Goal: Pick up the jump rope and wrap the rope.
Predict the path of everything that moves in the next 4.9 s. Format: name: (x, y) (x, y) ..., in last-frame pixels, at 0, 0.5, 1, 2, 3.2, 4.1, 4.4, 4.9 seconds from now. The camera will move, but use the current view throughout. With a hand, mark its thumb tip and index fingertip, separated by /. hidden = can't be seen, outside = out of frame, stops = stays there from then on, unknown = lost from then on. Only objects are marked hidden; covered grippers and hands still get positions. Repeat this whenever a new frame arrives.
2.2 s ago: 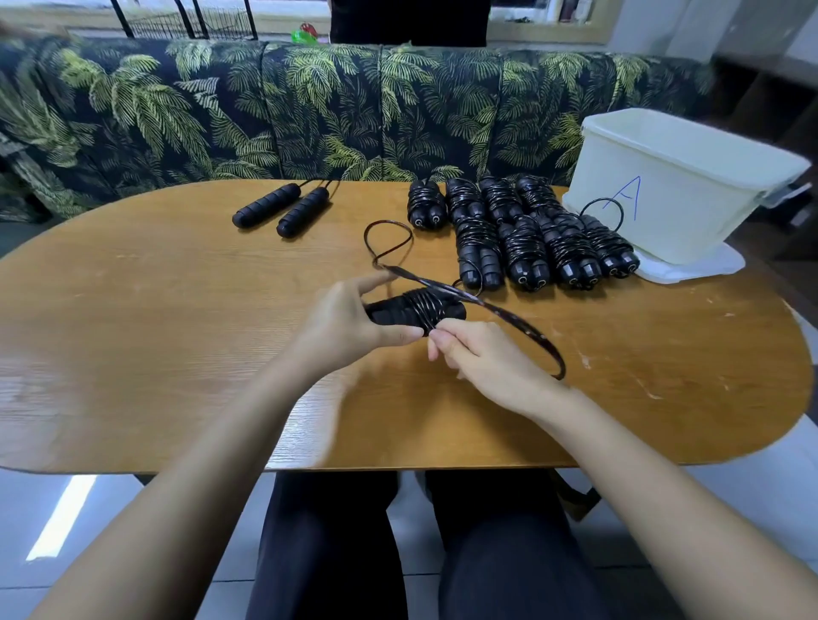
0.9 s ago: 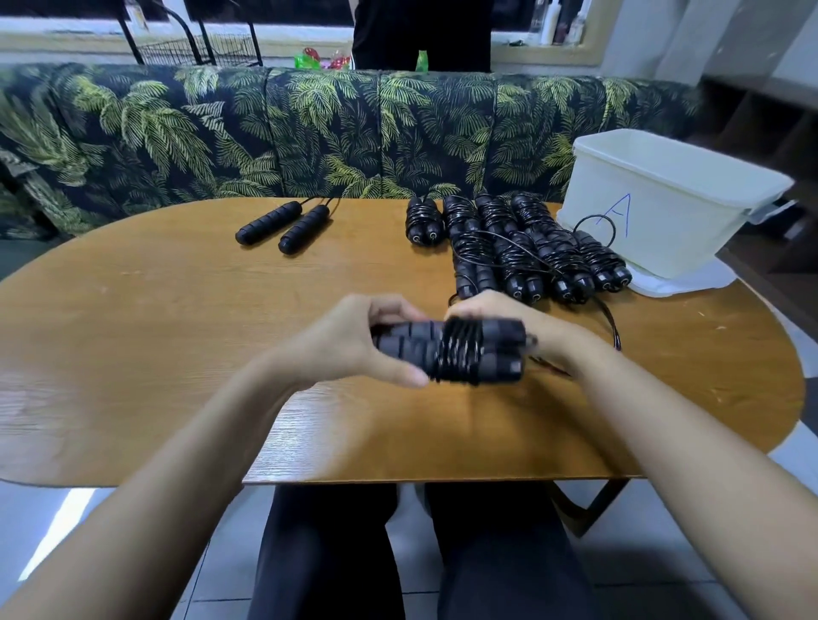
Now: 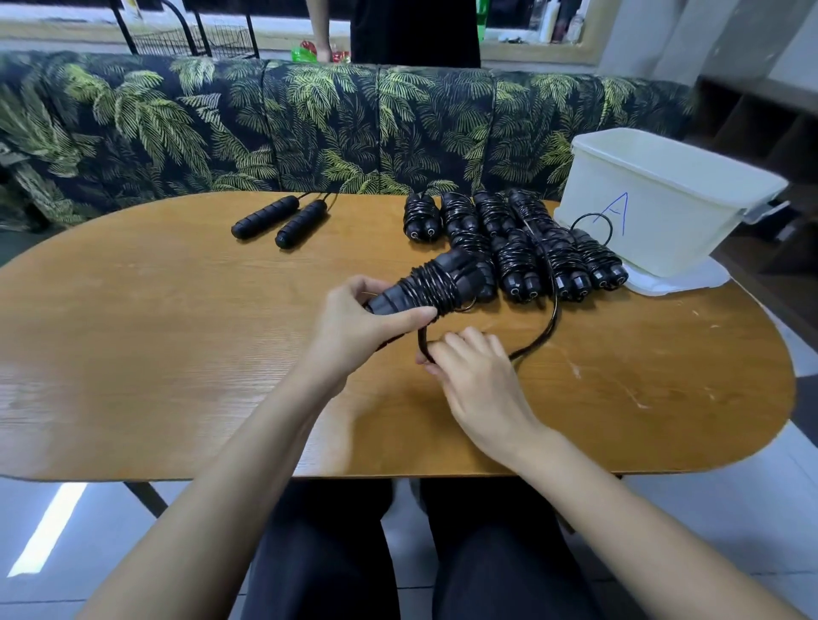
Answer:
black jump rope with foam handles: (427, 288) (428, 315) (445, 243) (453, 300) (459, 313) (445, 390) (449, 323) (448, 291)
left hand: (434, 316)/(397, 296) (433, 342)/(407, 299) (431, 312)/(446, 346) (424, 263)/(413, 286) (435, 294)/(408, 313) (400, 331)/(381, 329) (411, 295)/(396, 311) (412, 272)/(409, 309)
right hand: (427, 360)/(425, 363) (435, 357)/(406, 276) (445, 283)/(450, 216) (440, 329)/(453, 274) (457, 340)/(469, 283) (471, 413)/(443, 356) (458, 353)/(460, 298) (432, 330)/(465, 286)

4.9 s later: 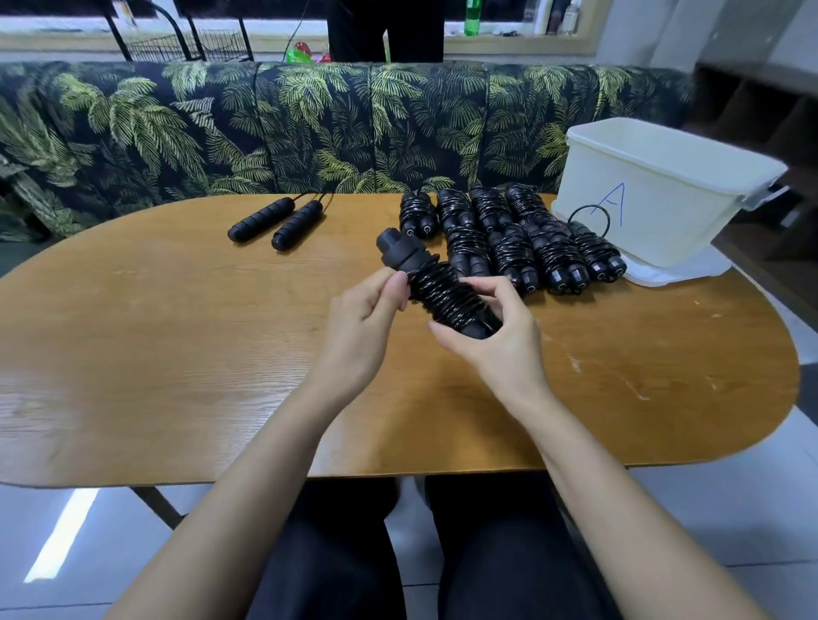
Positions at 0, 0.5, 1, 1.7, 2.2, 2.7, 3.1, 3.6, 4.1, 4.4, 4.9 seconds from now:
black jump rope with foam handles: (441, 288) (442, 324) (449, 319) (458, 330) (464, 360) (478, 377) (482, 382) (484, 384) (488, 393) (483, 387) (459, 358)
left hand: (403, 270)/(403, 308) (431, 292)/(415, 306) (401, 305)/(400, 278) (394, 283)/(397, 285) (382, 328)/(403, 321) (391, 357)/(415, 354) (396, 363)/(412, 359) (398, 359)/(421, 358) (392, 373)/(420, 372) (409, 376)/(419, 365) (384, 315)/(398, 316)
right hand: (427, 328)/(459, 282) (422, 357)/(434, 278) (431, 350)/(446, 278) (466, 353)/(448, 305) (480, 379)/(440, 339) (497, 390)/(452, 374) (502, 391)/(454, 377) (501, 392)/(463, 384) (506, 402)/(458, 393) (499, 388)/(451, 386) (466, 363)/(439, 350)

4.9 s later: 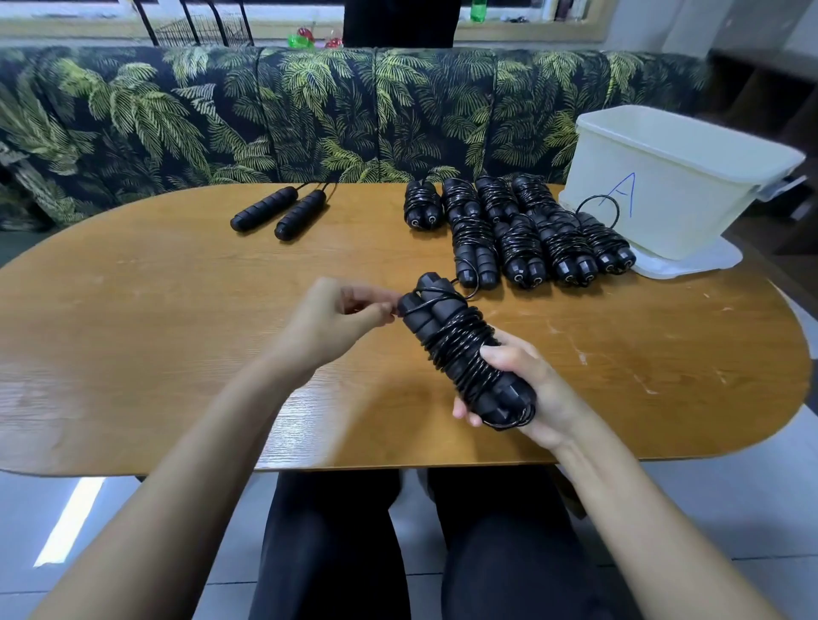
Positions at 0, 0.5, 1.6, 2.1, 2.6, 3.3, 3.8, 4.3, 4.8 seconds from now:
black jump rope with foam handles: (465, 350) (455, 356) (455, 341) (450, 368) (455, 381) (454, 355) (467, 325) (463, 331) (440, 333)
left hand: (388, 306)/(403, 307) (407, 300)/(401, 329) (406, 285)/(426, 289) (379, 344)/(400, 338) (384, 380)/(400, 358) (373, 293)/(387, 312) (436, 322)/(430, 302) (399, 292)/(401, 299) (388, 299)/(404, 294)
right hand: (472, 355)/(445, 342) (451, 369)/(441, 320) (428, 365)/(451, 303) (444, 408)/(443, 330) (446, 422)/(434, 333) (438, 382)/(432, 334) (457, 347)/(472, 292) (438, 352)/(457, 278) (453, 337)/(438, 305)

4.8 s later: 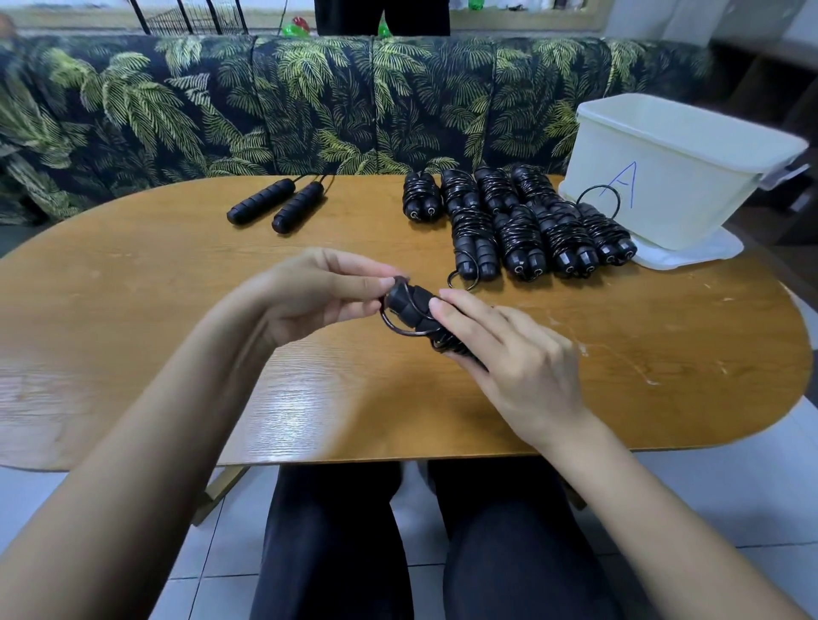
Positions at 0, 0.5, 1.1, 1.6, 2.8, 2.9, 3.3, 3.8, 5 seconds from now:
black jump rope with foam handles: (441, 325) (442, 354) (447, 371) (436, 368) (459, 328) (453, 331) (443, 305) (450, 313) (452, 321)
left hand: (388, 290)/(404, 285) (381, 328)/(392, 326) (378, 335)/(388, 331) (391, 318)/(402, 321) (411, 282)/(425, 316) (405, 277)/(424, 298) (405, 264)/(417, 281) (405, 285)/(403, 265) (389, 308)/(404, 296)
right hand: (454, 329)/(438, 296) (435, 397)/(426, 318) (444, 411)/(437, 325) (420, 400)/(425, 322) (453, 327)/(465, 271) (453, 330)/(454, 278) (417, 347)/(456, 246) (441, 354)/(451, 256) (440, 354)/(453, 270)

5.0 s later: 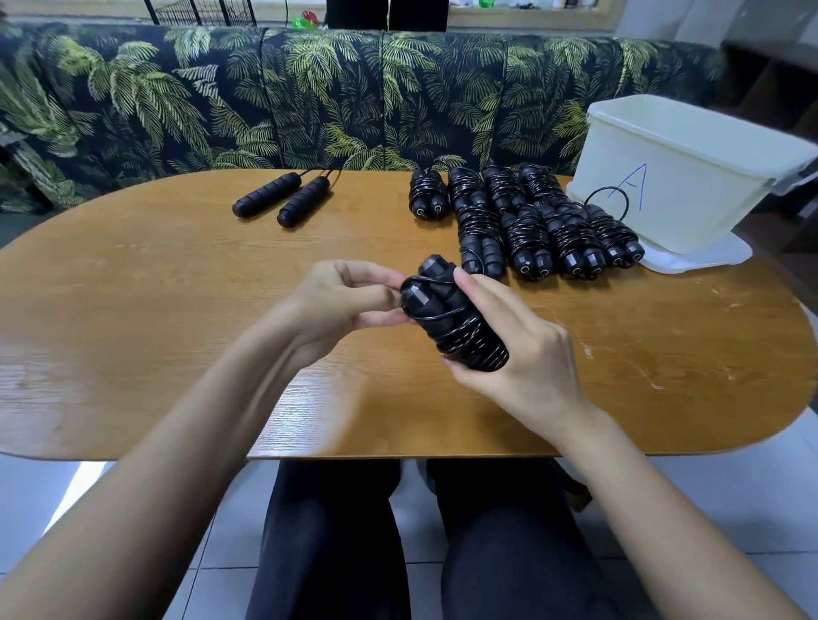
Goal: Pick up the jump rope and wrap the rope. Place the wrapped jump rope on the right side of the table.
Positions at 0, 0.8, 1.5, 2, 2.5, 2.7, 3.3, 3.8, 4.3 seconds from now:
black jump rope with foam handles: (458, 320) (457, 316) (459, 321) (458, 325) (452, 310) (435, 264) (437, 247) stops
left hand: (395, 305)/(410, 293) (387, 295)/(407, 297) (408, 281)/(419, 292) (435, 259)/(446, 269) (443, 225)/(454, 240) (430, 225)/(436, 231) (438, 238)/(429, 224) (276, 180)/(268, 172) (293, 202)/(278, 207)
right hand: (444, 353)/(460, 267) (451, 353)/(454, 258) (435, 358)/(459, 260) (432, 345)/(467, 277) (437, 300)/(439, 295) (428, 250)/(438, 252) (442, 257)/(445, 230) (310, 193)/(322, 186) (287, 210)/(310, 190)

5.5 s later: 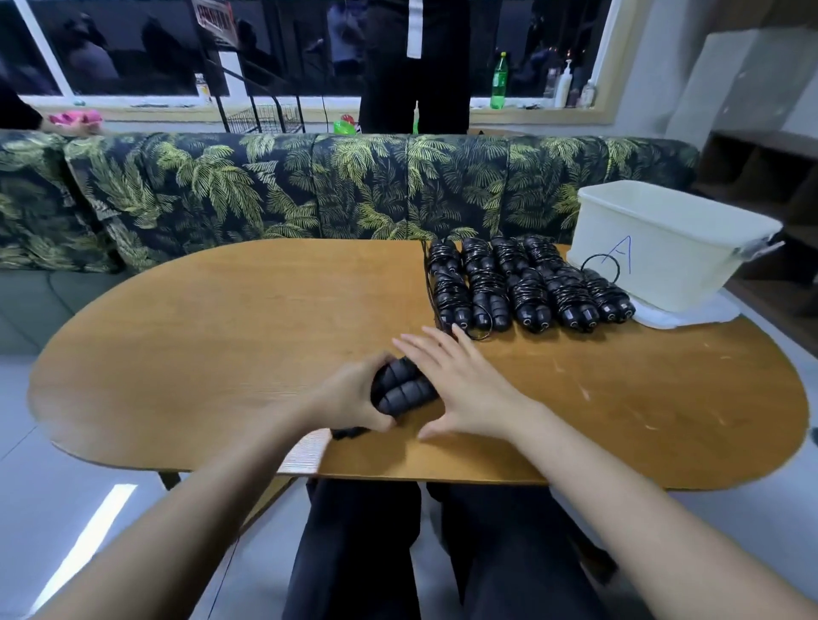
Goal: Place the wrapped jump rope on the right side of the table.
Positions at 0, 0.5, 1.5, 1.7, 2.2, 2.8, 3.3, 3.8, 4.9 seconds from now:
black jump rope with foam handles: (394, 390) (398, 372) (368, 290) (389, 285) (381, 329) (354, 283) (356, 295) (379, 408) (385, 393)
left hand: (396, 421)/(404, 368) (414, 403)/(378, 350) (379, 306)/(360, 291) (395, 298)/(393, 302) (386, 353)/(362, 312) (367, 302)/(327, 273) (370, 308)/(349, 306) (375, 435)/(355, 389) (385, 421)/(366, 372)
right hand: (413, 435)/(398, 335) (402, 392)/(400, 341) (391, 310)/(376, 317) (394, 319)/(378, 331) (419, 353)/(427, 295) (426, 278)/(421, 299) (395, 316)/(379, 339) (386, 376)/(402, 376) (392, 351)/(408, 363)

